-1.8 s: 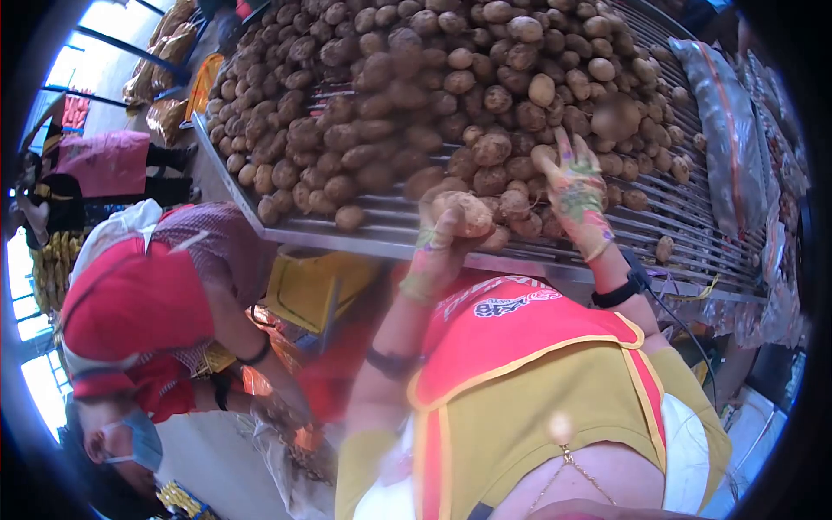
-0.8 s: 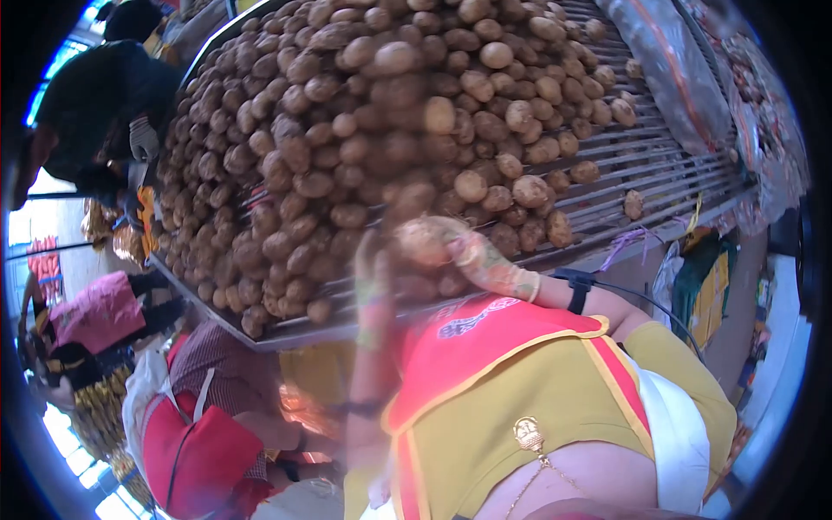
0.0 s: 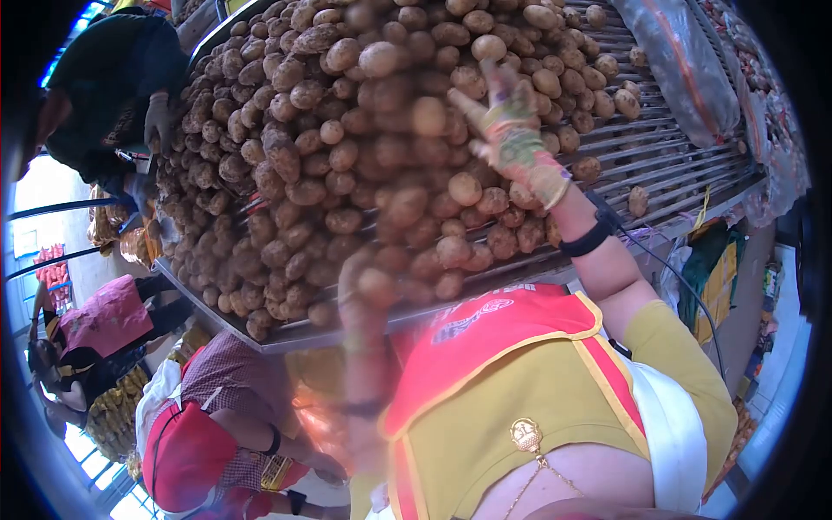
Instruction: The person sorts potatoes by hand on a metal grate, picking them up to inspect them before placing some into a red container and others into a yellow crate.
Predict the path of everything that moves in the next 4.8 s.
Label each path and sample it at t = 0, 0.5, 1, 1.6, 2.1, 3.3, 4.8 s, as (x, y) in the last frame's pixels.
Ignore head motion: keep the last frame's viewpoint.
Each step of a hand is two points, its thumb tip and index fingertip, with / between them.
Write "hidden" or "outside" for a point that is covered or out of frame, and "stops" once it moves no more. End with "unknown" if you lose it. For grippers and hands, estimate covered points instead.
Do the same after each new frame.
round brown potato: (374, 286) (380, 284) (410, 288) (405, 295) (414, 274) (383, 322) hidden
round tan potato: hidden (394, 206) (392, 236) (407, 240) (414, 217) (361, 272) hidden
pale oval potato: (429, 117) (429, 117) (429, 117) (429, 117) (429, 117) (417, 185) hidden
left hand: (350, 263)/(366, 257) (362, 255)/(374, 243) (405, 236)/(418, 220) (392, 225)/(434, 232) (382, 216)/(432, 210) (328, 290)/(364, 265) (490, 257)/(482, 224)
right hand: (476, 127)/(468, 92) (401, 214)/(392, 202) (391, 250)/(377, 216) (405, 240)/(392, 222) (459, 96)/(460, 68) (445, 188)/(409, 161) (596, 248)/(586, 235)

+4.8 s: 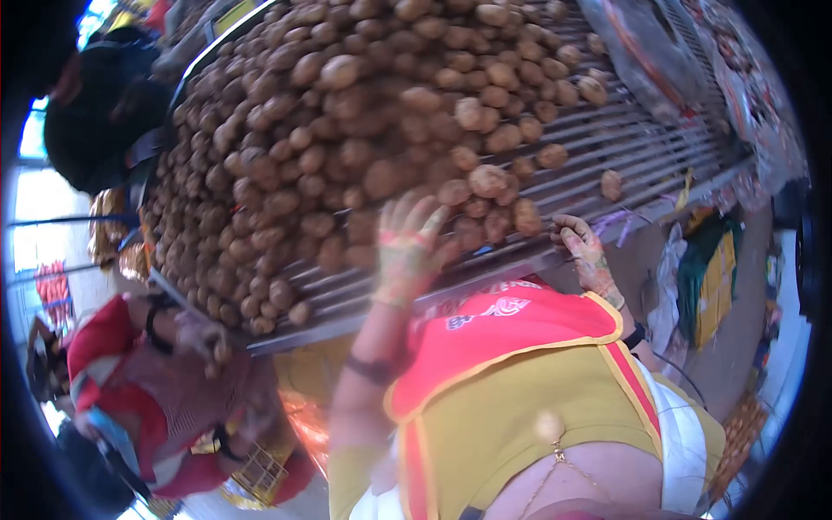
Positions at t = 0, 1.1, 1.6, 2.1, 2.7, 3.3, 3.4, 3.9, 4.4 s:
oblong tan potato: (526, 217) (531, 210) (486, 219) (408, 241) (448, 224) (413, 251) (395, 260) (308, 402) hidden
round brown potato: hidden hidden (451, 262) (425, 279) (459, 261) (438, 292) (426, 298) (330, 396) hidden
mottled oval potato: hidden hidden hidden hidden (591, 88) (511, 153) (458, 205) (300, 383) hidden
round tan potato: hidden hidden hidden hidden hidden (544, 198) (503, 237) (325, 361) hidden
left hand: (447, 243)/(437, 211) (475, 243)/(480, 225) (425, 219)/(457, 215) (380, 234)/(421, 237) (423, 208)/(454, 213) (376, 252)/(429, 222) (358, 275)/(415, 229) (305, 396)/(307, 374) (314, 337)/(315, 322)
right hand: (561, 230)/(551, 218) (559, 192)/(527, 209) (500, 212)/(474, 206) (565, 89)/(567, 66) (593, 94)/(604, 76) (537, 147)/(496, 167) (485, 188)/(452, 211) (303, 353)/(309, 362) (365, 465)/(332, 464)

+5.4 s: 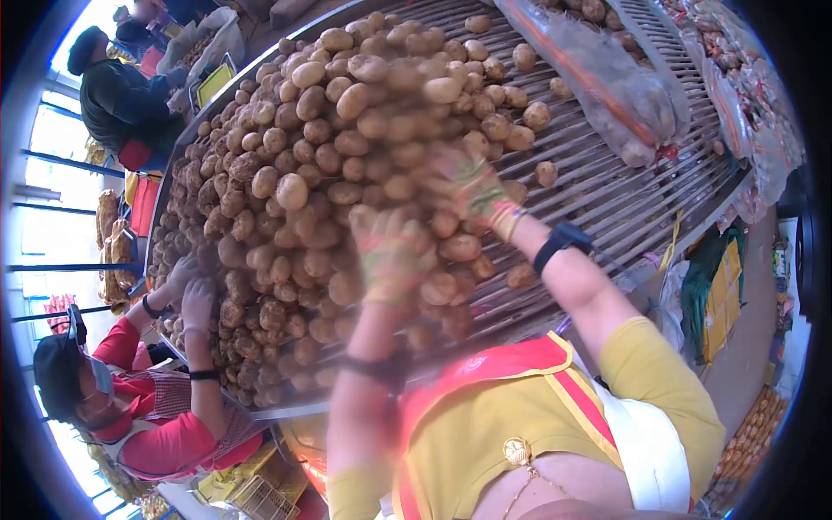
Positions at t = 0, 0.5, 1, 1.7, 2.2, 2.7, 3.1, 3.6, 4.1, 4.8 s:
long mottled potato: hidden (457, 246) (457, 246) (480, 272) (442, 314) (427, 363) (376, 365) (391, 386) (387, 391) (374, 383)
mottled oval potato: hidden hidden hidden (493, 308) (469, 354) (467, 381) (443, 355) hidden hidden hidden
smooth round potato: hidden hidden hidden (361, 317) (395, 355) (415, 388) (396, 394) (410, 412) (407, 427) (400, 402)
left hand: (428, 253)/(414, 227) (368, 303)/(341, 275) (426, 266)/(427, 248) (380, 323)/(387, 300) (364, 349)/(383, 314) (418, 382)/(418, 332) (352, 379)/(393, 334) (373, 380)/(413, 350) (408, 411)/(408, 363) (410, 380)/(400, 356)
right hand: (444, 189)/(436, 173) (427, 201)/(423, 185) (513, 234)/(505, 218) (480, 289)/(481, 260) (469, 301)/(428, 311) (454, 343)/(428, 343) (447, 319)/(419, 318) (389, 405)/(368, 344) (371, 347)/(367, 339) (374, 401)/(345, 367)

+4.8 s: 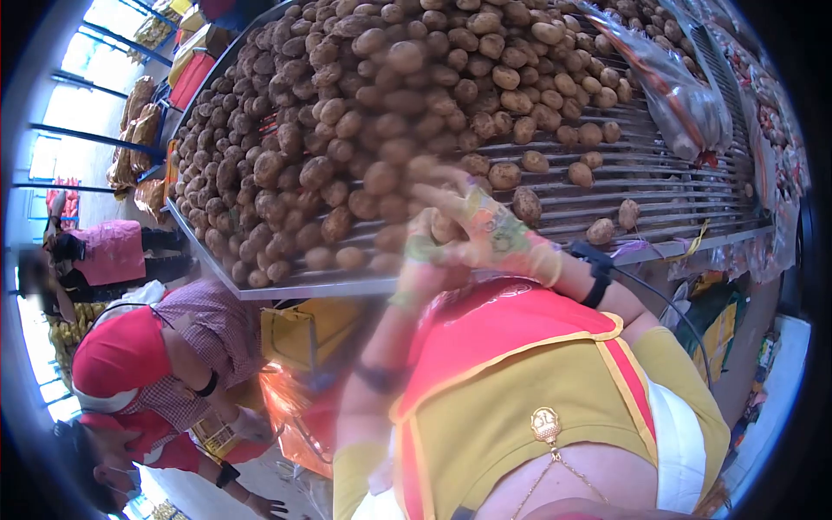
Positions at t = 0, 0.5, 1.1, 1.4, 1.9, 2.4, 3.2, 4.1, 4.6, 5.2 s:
long mottled potato: (446, 226) (451, 222) (438, 220) (446, 229) (303, 312) hidden hidden hidden hidden hidden
smooth round potato: (451, 276) (448, 280) (436, 278) (437, 291) (336, 351) hidden hidden hidden hidden hidden
oval tan potato: hidden hidden hidden hidden hidden hidden hidden (451, 91) (452, 171) (412, 170)
round brown potato: hidden hidden hidden hidden hidden hidden hidden hidden (445, 219) (410, 216)
left hand: (475, 247)/(466, 223) (474, 250)/(465, 225) (463, 242)/(447, 211) (452, 254)/(456, 226) (294, 321)/(319, 305) (266, 311)/(266, 306) (409, 102)/(407, 92) (415, 153)/(416, 141) (425, 172)/(461, 191) (398, 181)/(425, 173)
right hand: (441, 246)/(426, 191) (470, 190)/(460, 170) (476, 188)/(472, 176) (474, 196)/(465, 189) (557, 177)/(549, 166) (543, 187)/(536, 179) (558, 185)/(554, 180) (440, 104)/(443, 75) (448, 158)/(442, 150) (506, 119)/(500, 86)

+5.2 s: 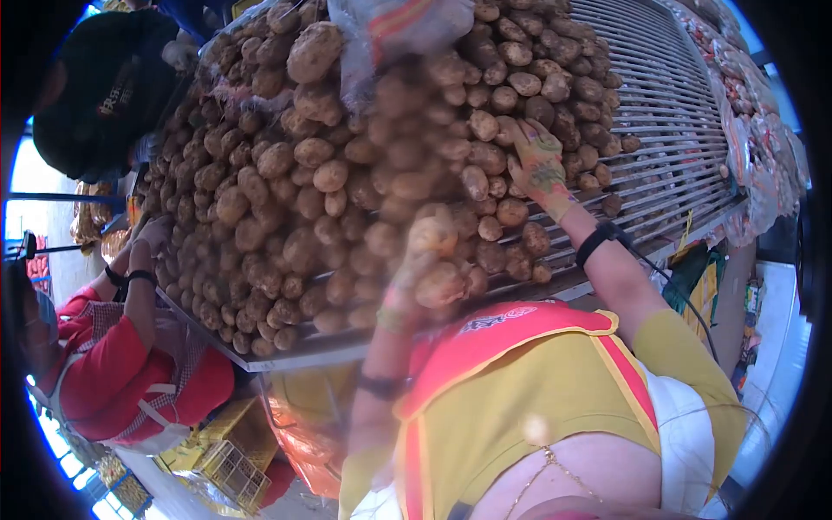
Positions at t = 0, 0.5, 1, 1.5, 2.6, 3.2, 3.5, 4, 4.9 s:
oval tan potato: (433, 234) (430, 262) (424, 286) (406, 293) (317, 409) hidden hidden hidden hidden
round brown potato: (439, 285) (445, 303) (426, 326) (418, 329) (339, 415) hidden hidden hidden hidden
pale oval potato: (482, 125) (482, 125) (482, 125) (485, 219) (320, 414) hidden hidden hidden hidden
smooth tan potato: hidden hidden hidden (507, 241) (368, 394) hidden hidden hidden hidden
large dirty potato: hidden hidden hidden hidden hidden hidden hidden (286, 155) (381, 246)
left hand: (425, 252)/(444, 231) (444, 271)/(440, 260) (416, 285)/(433, 276) (384, 295)/(416, 282) (316, 421)/(323, 402) (406, 294)/(392, 270) (395, 261)/(377, 232) (301, 154)/(271, 144) (399, 275)/(326, 252)
right hand: (513, 156)/(508, 123) (511, 165)/(503, 124) (493, 155)/(495, 121) (502, 224)/(479, 203) (331, 388)/(335, 392) (481, 296)/(462, 286) (545, 265)/(526, 257) (499, 249)/(486, 240) (496, 265)/(481, 262)

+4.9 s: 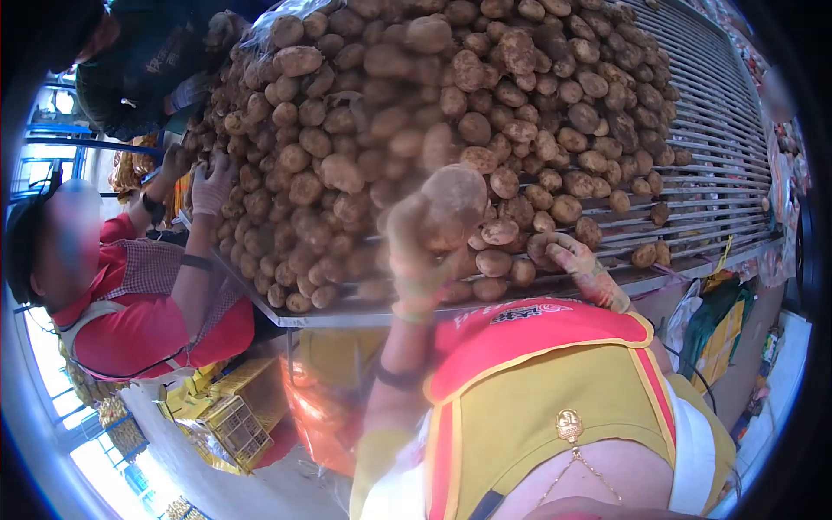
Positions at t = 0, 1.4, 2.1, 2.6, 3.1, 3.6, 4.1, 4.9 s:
oval brown potato: hidden hidden hidden hidden hidden hidden (588, 180) (563, 261)
left hand: (460, 240)/(396, 201) (386, 371)/(383, 365) (481, 297)/(476, 275) (432, 256)/(407, 242) (475, 257)/(459, 234) (489, 250)/(471, 236) (502, 248)/(473, 237) (502, 261)/(537, 241)
right hand: (551, 247)/(535, 243) (550, 279)/(534, 274) (645, 263)/(642, 252) (541, 233)/(532, 212) (612, 244)/(610, 232) (547, 202)/(547, 182) (587, 194)/(583, 174) (562, 285)/(556, 237)

